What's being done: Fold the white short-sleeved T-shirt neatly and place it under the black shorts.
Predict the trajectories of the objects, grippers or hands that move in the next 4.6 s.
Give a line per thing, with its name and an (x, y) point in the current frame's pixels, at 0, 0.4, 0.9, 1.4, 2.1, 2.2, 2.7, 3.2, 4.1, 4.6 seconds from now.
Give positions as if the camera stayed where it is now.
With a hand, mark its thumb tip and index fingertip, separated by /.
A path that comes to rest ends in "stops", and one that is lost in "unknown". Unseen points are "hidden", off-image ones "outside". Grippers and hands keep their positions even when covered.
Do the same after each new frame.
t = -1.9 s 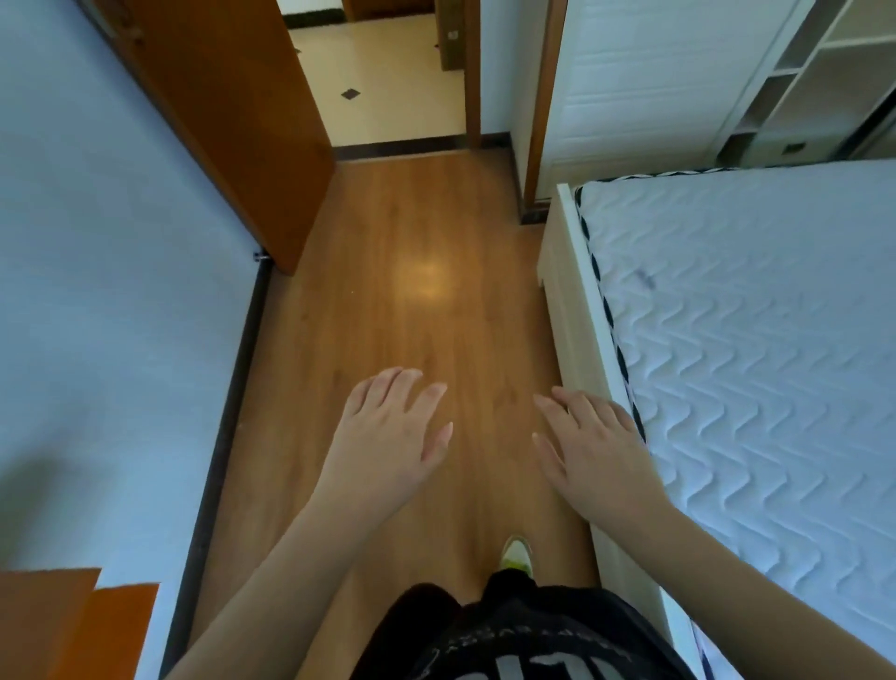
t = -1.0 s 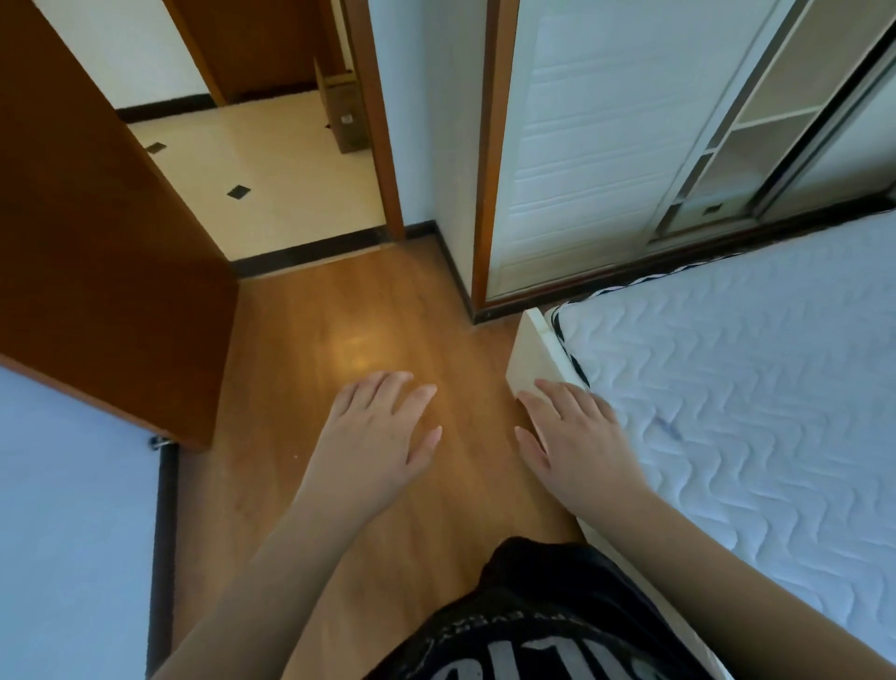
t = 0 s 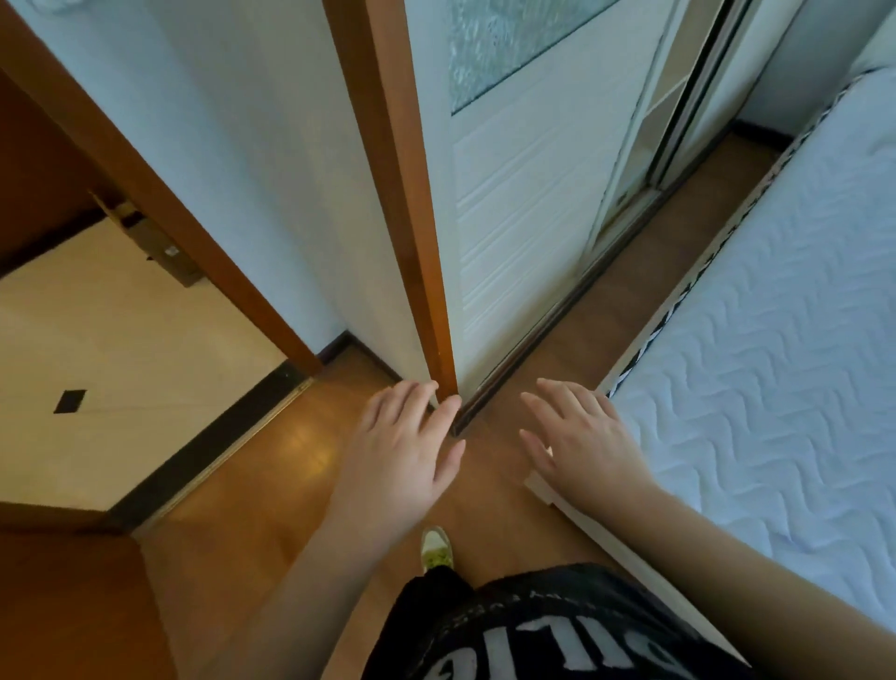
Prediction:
left hand: (455, 449)/(444, 410) (489, 326)/(493, 302) (668, 212)/(666, 201) (827, 174)/(826, 169) (884, 135)/outside (883, 130)/outside outside outside outside outside
right hand: (520, 431)/(523, 395) (557, 367)/(573, 345) (689, 267)/(707, 260) (837, 248)/(862, 249) (895, 172)/outside outside outside outside outside outside

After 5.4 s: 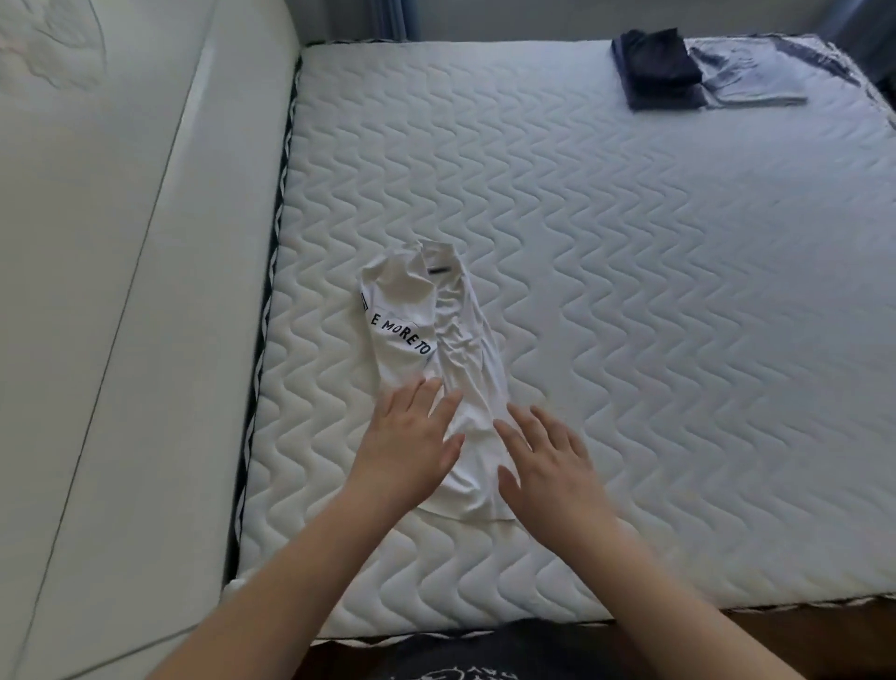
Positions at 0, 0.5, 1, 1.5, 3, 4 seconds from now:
white short-sleeved T-shirt: (445, 365) (445, 365) (445, 365) (439, 361) (432, 422) (430, 422)
left hand: (460, 430)/(454, 387) (443, 489)/(445, 452) (441, 516)/(453, 482) (464, 456)/(478, 470) (405, 459)/(418, 463) (460, 496)/(457, 480)
right hand: (500, 477)/(500, 431) (482, 478)/(480, 435) (488, 503)/(495, 471) (479, 467)/(477, 469) (469, 527)/(493, 529) (458, 485)/(445, 488)

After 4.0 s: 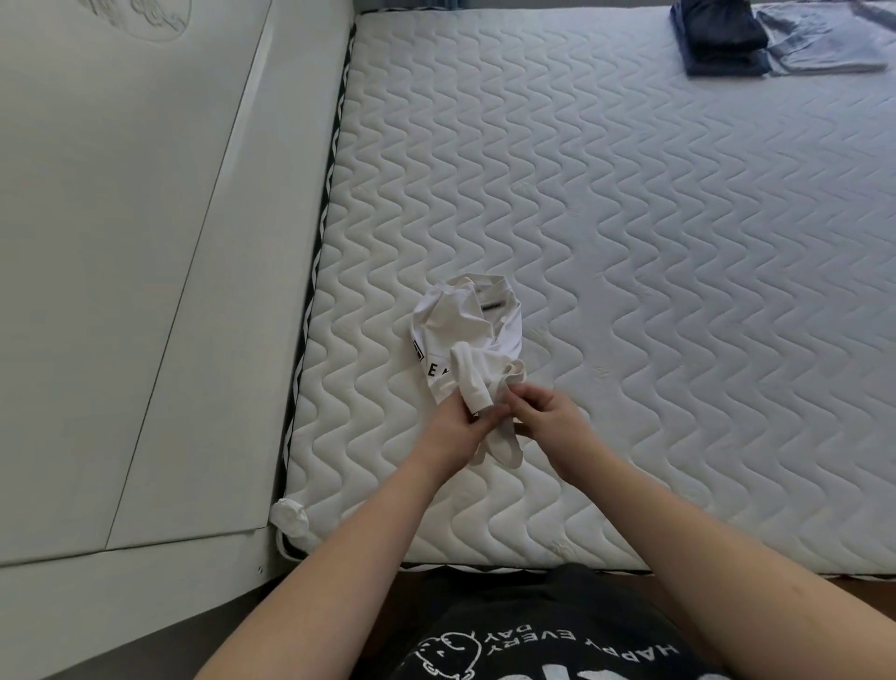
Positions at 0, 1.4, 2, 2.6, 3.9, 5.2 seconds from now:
white short-sleeved T-shirt: (473, 358) (476, 388) (557, 403) (609, 398) (571, 364) (576, 325)
left hand: (506, 404)/(502, 394) (381, 404)/(378, 392) (414, 430)/(426, 422) (529, 392)/(531, 398) (595, 409)/(596, 389) (486, 220)/(498, 216)
right hand: (503, 396)/(491, 398) (636, 449)/(629, 452) (781, 416)/(774, 415) (786, 395)/(771, 393) (630, 390)/(619, 389) (737, 230)/(729, 229)

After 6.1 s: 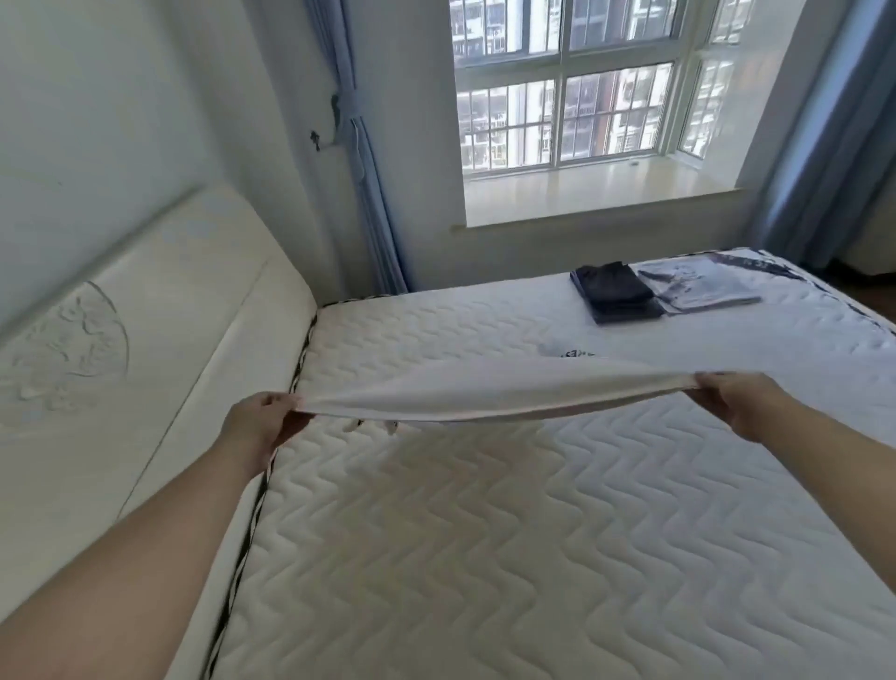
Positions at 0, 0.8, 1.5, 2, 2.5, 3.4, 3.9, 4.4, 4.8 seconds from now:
white short-sleeved T-shirt: (490, 386) (511, 634) outside outside outside outside outside outside outside
left hand: (296, 399)/(300, 402) outside outside outside outside (350, 615)/(334, 588) (355, 588)/(347, 591) (306, 630)/(307, 642) (306, 653)/(304, 647)
right hand: (694, 379)/(693, 379) outside outside outside outside (418, 592)/(419, 560) stops

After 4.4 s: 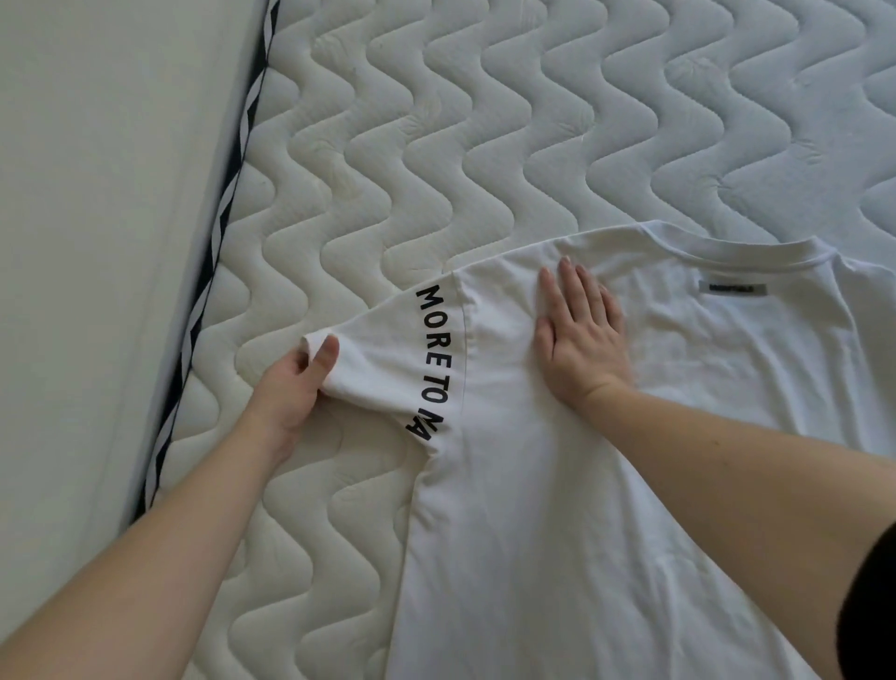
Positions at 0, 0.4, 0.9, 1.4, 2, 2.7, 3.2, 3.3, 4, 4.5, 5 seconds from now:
white short-sleeved T-shirt: (686, 540) (700, 541) (698, 538) (693, 545) (705, 563) (760, 572) (806, 577) (811, 577) (847, 575) (832, 602) (830, 605)
left hand: (343, 334)/(346, 347) (343, 367)/(340, 357) (413, 454)/(400, 430) (406, 468)/(354, 452) (630, 452)/(644, 390) outside outside outside outside outside outside
right hand: (546, 319)/(548, 268) (547, 318)/(550, 269) (547, 318)/(550, 269) (546, 317)/(549, 268) (701, 379)/(715, 323) outside outside outside outside outside outside

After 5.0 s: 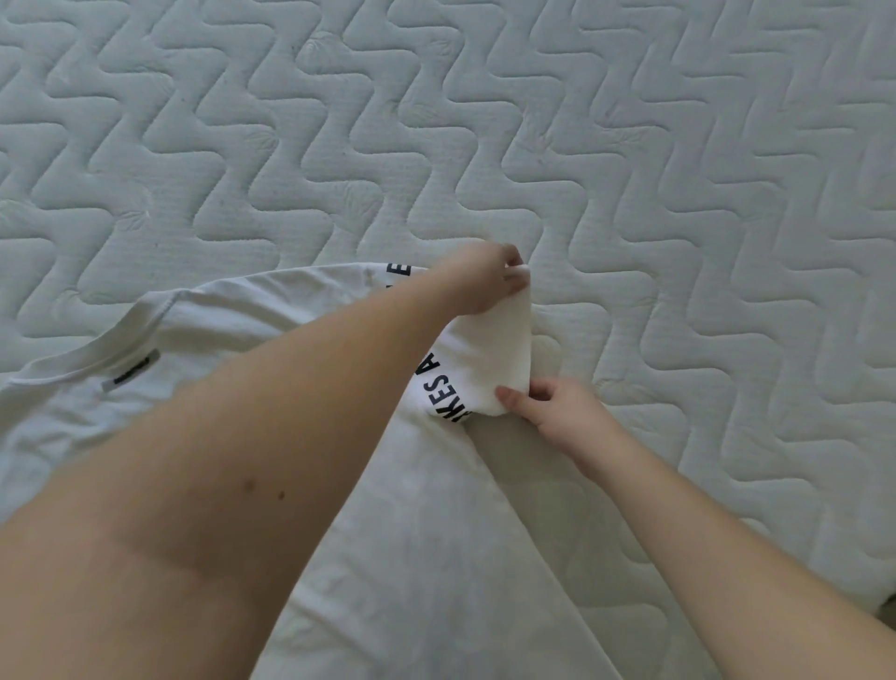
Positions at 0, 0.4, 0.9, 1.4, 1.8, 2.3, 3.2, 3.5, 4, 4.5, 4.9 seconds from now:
white short-sleeved T-shirt: (315, 575) (278, 564) (278, 557) (260, 529) (267, 562) (265, 547) (260, 542) (258, 540) (246, 561) (220, 606) (239, 594)
left hand: (523, 270)/(513, 263) (408, 265)/(403, 235) (314, 241)/(320, 241) (388, 414)/(373, 358) (314, 351)/(299, 303) (191, 283)/(177, 280) (298, 313)/(285, 259) (296, 326)/(277, 277) (306, 340)/(299, 297) (120, 395)/(228, 380) (201, 450)/(218, 432)
right hand: (495, 386)/(503, 407) (512, 348)/(533, 354) (477, 273)/(490, 274) (474, 281)/(498, 266) (449, 310)/(476, 261) (340, 258)/(357, 252) (354, 259)/(386, 255) (412, 292)/(448, 274) (385, 293)/(400, 294) (134, 418)/(142, 422) (290, 474)/(316, 410)

